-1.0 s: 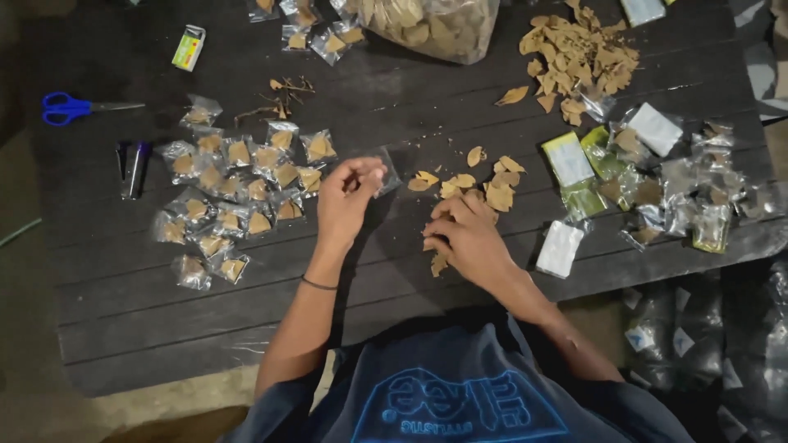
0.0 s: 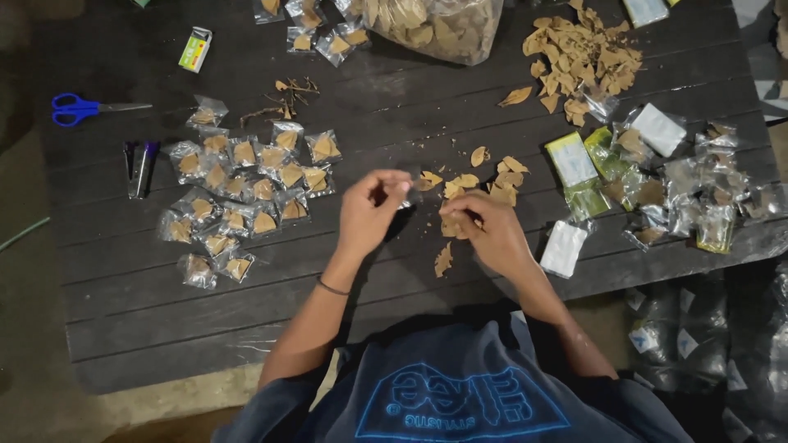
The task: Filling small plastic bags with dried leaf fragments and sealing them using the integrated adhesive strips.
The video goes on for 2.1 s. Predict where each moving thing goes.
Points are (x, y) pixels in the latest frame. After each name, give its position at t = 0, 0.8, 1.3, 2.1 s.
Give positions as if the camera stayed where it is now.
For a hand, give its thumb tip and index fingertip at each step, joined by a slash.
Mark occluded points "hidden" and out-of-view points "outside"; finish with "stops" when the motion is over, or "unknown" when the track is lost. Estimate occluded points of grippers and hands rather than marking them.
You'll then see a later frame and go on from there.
small clear plastic bag: (408, 190) (413, 197) (387, 184) (403, 195)
dried leaf fragment: (457, 223) (464, 190) (471, 193) (459, 184)
left hand: (407, 185)/(407, 176) (413, 194)/(413, 184) (384, 183)/(387, 157) (407, 194)/(405, 173)
right hand: (448, 210)/(442, 203) (463, 188)/(459, 173) (455, 189)/(453, 166) (457, 180)/(451, 163)

